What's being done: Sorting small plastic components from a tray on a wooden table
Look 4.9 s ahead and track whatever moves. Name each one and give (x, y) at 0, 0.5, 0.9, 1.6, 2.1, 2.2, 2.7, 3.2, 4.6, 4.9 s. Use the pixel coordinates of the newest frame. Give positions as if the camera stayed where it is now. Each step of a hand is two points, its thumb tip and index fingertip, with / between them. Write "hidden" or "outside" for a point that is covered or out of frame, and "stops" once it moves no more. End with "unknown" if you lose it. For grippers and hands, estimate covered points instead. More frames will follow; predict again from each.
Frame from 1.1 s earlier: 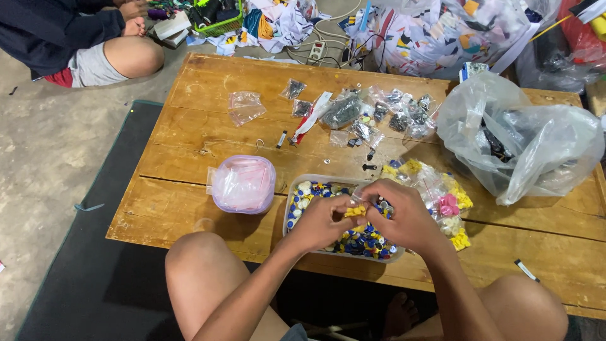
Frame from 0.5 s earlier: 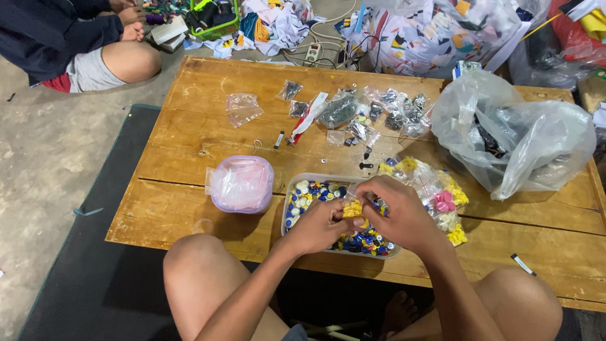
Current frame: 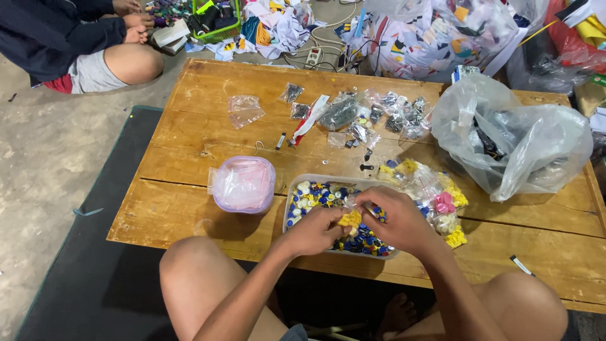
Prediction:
small clear bag of yellow pieces: (350, 217) (349, 218) (349, 216) (331, 203) (325, 194) (324, 194) (324, 198) hidden (322, 197) (323, 198)
left hand: (343, 227)/(353, 219) (351, 232)/(355, 226) (361, 230)/(363, 210) (342, 208)/(338, 195) (338, 188)/(335, 173) (336, 186)/(333, 171) (342, 194)/(333, 179) stops
right hand: (361, 210)/(355, 205) (365, 212)/(355, 204) (365, 210)/(352, 201) (375, 192)/(366, 181) (332, 223)/(337, 196) (332, 225)/(334, 203) (350, 221)/(340, 207) (334, 219)/(333, 204) (374, 202)/(358, 191) (377, 197)/(362, 193)

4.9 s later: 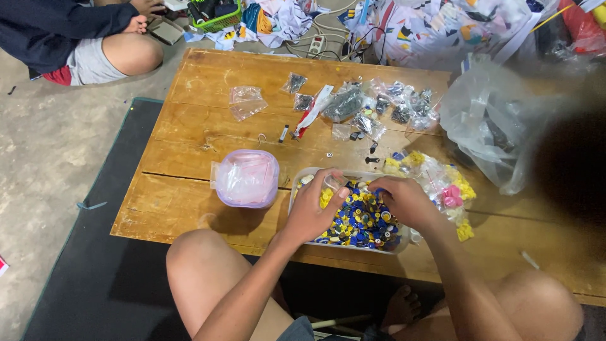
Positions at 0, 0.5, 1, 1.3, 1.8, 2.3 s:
small clear bag of yellow pieces: (328, 193) (327, 194) (333, 196) (341, 197) (349, 204) (339, 200)
left hand: (347, 187)/(342, 173) (345, 187)/(341, 172) (352, 193)/(346, 175) (353, 201)/(348, 183) (358, 214)/(356, 194) (353, 199)/(349, 189)
right hand: (382, 190)/(367, 186) (360, 198)/(358, 191) (367, 191)/(359, 188) (372, 188)/(364, 177) (359, 206)/(349, 187) (362, 194)/(354, 179)

